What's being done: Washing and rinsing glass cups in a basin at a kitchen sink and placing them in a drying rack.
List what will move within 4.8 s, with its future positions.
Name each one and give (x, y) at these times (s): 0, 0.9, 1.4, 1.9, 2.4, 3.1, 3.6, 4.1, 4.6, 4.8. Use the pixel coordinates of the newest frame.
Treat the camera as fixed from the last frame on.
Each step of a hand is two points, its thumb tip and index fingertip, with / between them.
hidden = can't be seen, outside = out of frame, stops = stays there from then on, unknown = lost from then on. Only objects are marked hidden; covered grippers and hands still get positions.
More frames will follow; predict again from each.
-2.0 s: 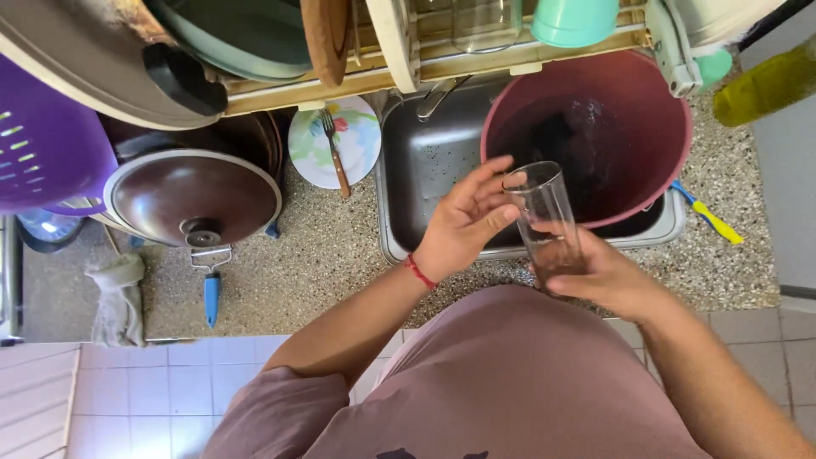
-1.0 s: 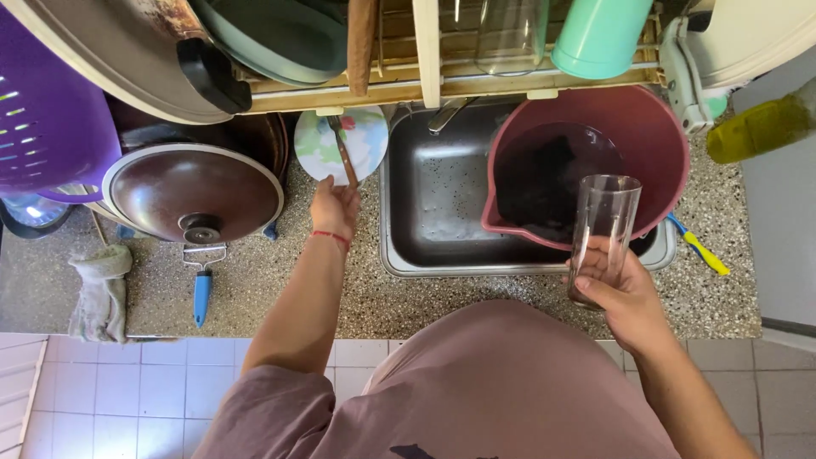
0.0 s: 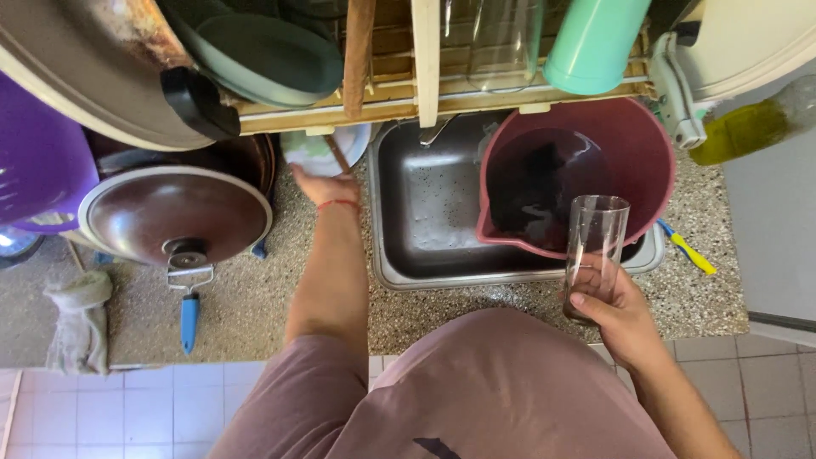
tall clear drinking glass: (594, 258) (544, 245) (468, 237) (466, 250) (452, 243) (395, 229) (285, 195) (298, 192) stops
wooden-handled fork: (334, 147) (310, 143) stops
dark green scouring pad: (543, 162) (543, 162) (543, 162) (543, 162) (543, 162) (543, 162) (543, 162) (543, 162) (523, 154) (519, 166)
left hand: (291, 159)/(312, 156) (374, 224)/(374, 208) (451, 206)/(477, 222) (436, 215)/(479, 227) (438, 264)/(438, 192) (408, 248)/(371, 203) (302, 192)/(264, 181) (312, 219)/(293, 210) (530, 175)/(517, 142) (533, 187)/(518, 142)
right hand: (568, 301)/(578, 258) (527, 300)/(540, 245) (492, 263)/(493, 213) (499, 260)/(480, 227) (481, 317)/(484, 222) (499, 289)/(501, 233) (563, 301)/(557, 271) (595, 305)/(588, 284) (644, 329)/(641, 308) (666, 361)/(666, 343)

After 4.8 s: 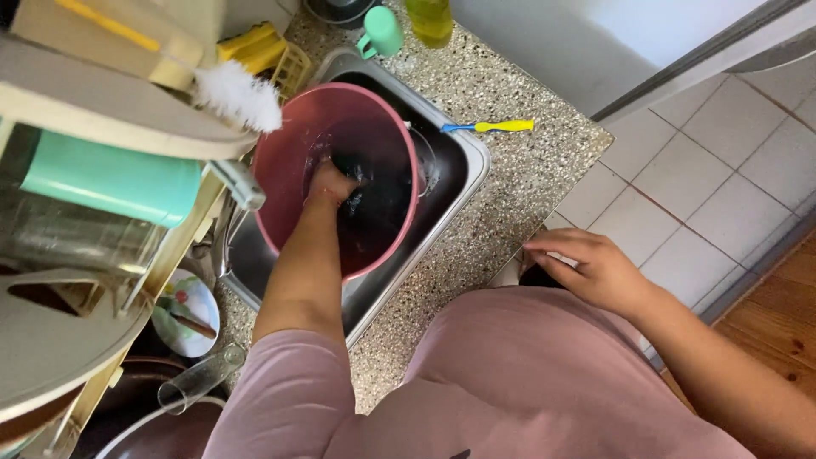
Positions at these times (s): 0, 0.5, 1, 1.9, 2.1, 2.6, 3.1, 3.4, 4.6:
dark green scouring pad: (347, 167) (335, 152) (326, 175) (322, 166) (336, 164) (326, 170) (329, 167) (345, 152) hidden
left hand: (370, 175)/(330, 149) (356, 174)/(333, 157) (345, 201)/(314, 158) (332, 185)/(306, 149) (324, 150)/(327, 151) (332, 174)/(315, 153) (339, 175)/(323, 145) (347, 160)/(336, 130) (410, 177)/(400, 169)
right hand: (534, 259)/(521, 245) (483, 252)/(464, 241) (323, 255)/(348, 197) (330, 250)/(340, 202) (340, 253)/(350, 203) (335, 258)/(352, 202) (339, 254)/(355, 205) (332, 218)/(356, 178) (382, 177)/(375, 153)

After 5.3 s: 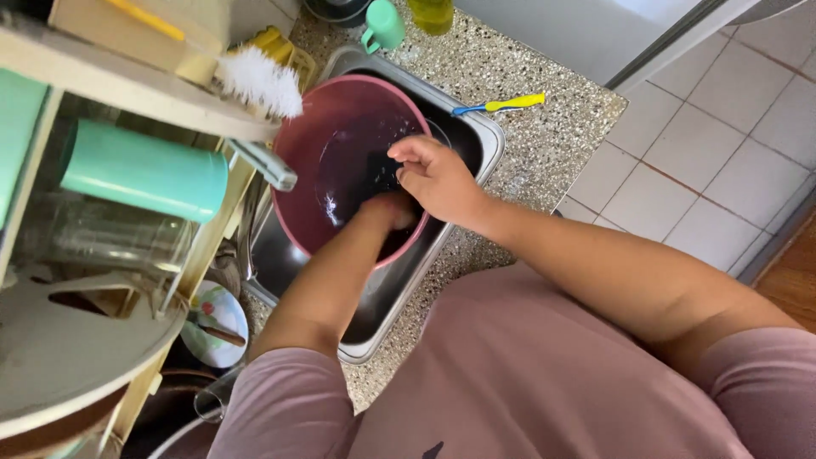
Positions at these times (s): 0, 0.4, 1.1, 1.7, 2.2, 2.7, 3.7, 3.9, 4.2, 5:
tall clear drinking glass: hidden (373, 218) (383, 195) (385, 196) (388, 199) (363, 191) (373, 213) (375, 217) (377, 223) (372, 203)
dark green scouring pad: hidden (390, 181) (365, 170) (371, 168) (375, 170) (355, 167) (375, 180) (379, 183) (384, 187) (370, 168)
left hand: (431, 210)/(424, 192) (395, 179)/(382, 156) (363, 184)/(338, 147) (362, 173)/(347, 139) (354, 155)/(359, 149) (383, 190)/(365, 164) (442, 225)/(428, 201) (429, 233)/(413, 213) (388, 199)/(385, 196) (358, 190)/(380, 185)
right hand: (401, 171)/(391, 149) (376, 159)/(383, 133) (379, 186)/(389, 156) (380, 193)/(387, 156) (384, 192)/(397, 157) (363, 208)/(355, 157) (389, 162)/(384, 159) (393, 164)/(392, 160) (401, 160)/(403, 154) (366, 137)/(374, 148)

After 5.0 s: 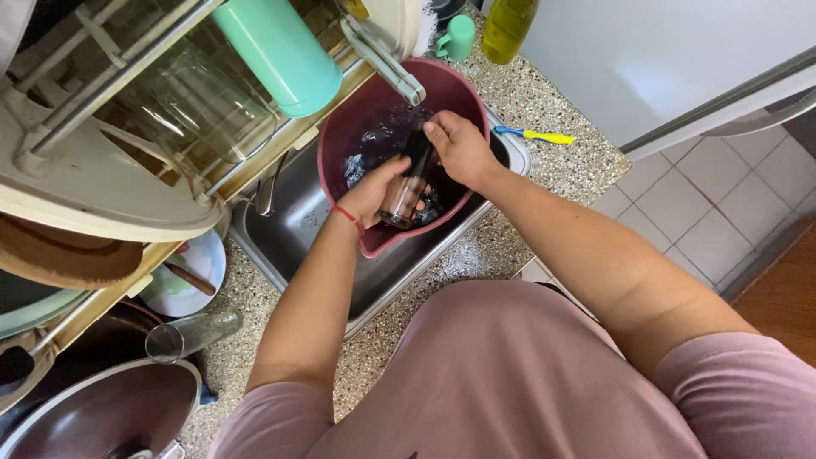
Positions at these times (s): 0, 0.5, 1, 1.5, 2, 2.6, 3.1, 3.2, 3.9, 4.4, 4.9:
tall clear drinking glass: (409, 182) (413, 161) (416, 169) (415, 162) (422, 175) (415, 181) (406, 179) (406, 178) (407, 184) (407, 175) (408, 174)
left hand: (408, 163)/(419, 170) (425, 214)/(402, 149) (424, 211)/(402, 152) (417, 206)/(393, 150) (422, 208)/(394, 163) (417, 212)/(398, 178) (410, 214)/(387, 192) (416, 216)/(389, 196) (428, 217)/(397, 191) (422, 212)/(405, 199) (426, 213)/(404, 197)
right hand: (427, 120)/(427, 133) (413, 173)/(422, 120) (426, 131)/(433, 136) (410, 164)/(428, 135) (422, 132)/(423, 134) (427, 186)/(418, 160) (417, 175)/(408, 159) (418, 174)/(411, 159) (382, 165)/(393, 159) (382, 160)/(397, 166) (384, 163)/(394, 167)

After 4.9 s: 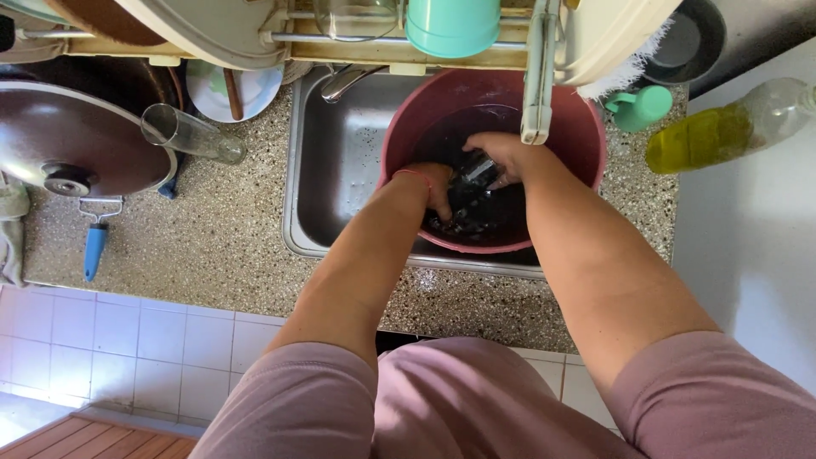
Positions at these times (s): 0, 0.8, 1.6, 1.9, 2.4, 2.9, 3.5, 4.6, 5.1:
tall clear drinking glass: (473, 177) (473, 177) (473, 182) (473, 178) (474, 182) (474, 185) (477, 181) (458, 196) (467, 168)
left hand: (452, 223)/(450, 192) (450, 224)/(448, 196) (447, 224)/(448, 194) (447, 225)/(447, 196) (450, 225)/(446, 197) (446, 226)/(444, 199) (446, 223)/(444, 198) (463, 199)/(440, 171) (466, 198)/(440, 172)
right hand: (464, 148)/(469, 159) (462, 142)/(469, 156) (454, 152)/(476, 155) (460, 149)/(476, 159) (459, 154)/(473, 163) (457, 164)/(476, 168) (463, 150)/(461, 165) (451, 136)/(464, 174) (455, 142)/(475, 136)

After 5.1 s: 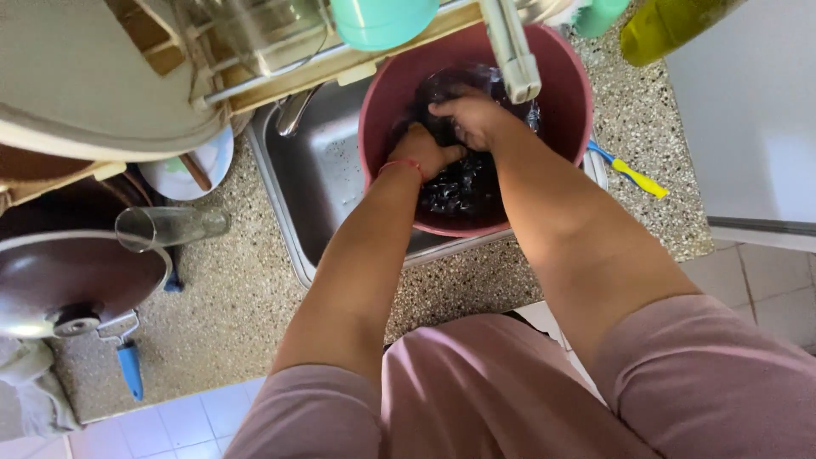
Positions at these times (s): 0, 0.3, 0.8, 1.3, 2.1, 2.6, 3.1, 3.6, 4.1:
tall clear drinking glass: (449, 131) (449, 131) (452, 147) (454, 149) (453, 147) (470, 143) (467, 145) (463, 158) (467, 145)
left hand: (462, 162)/(424, 147) (469, 156)/(432, 142) (484, 160)/(445, 149) (471, 126)/(440, 123) (459, 120)/(483, 127) (470, 133)/(478, 125) (478, 162)/(473, 119) (473, 120)/(468, 154) (450, 106)/(472, 130)
right hand: (427, 110)/(443, 96) (429, 95)/(437, 115) (419, 119)/(435, 132) (428, 81)/(440, 108) (498, 77)/(494, 85) (505, 62)/(526, 94) (490, 72)/(517, 104) (478, 102)/(487, 96) (471, 105)/(482, 71)

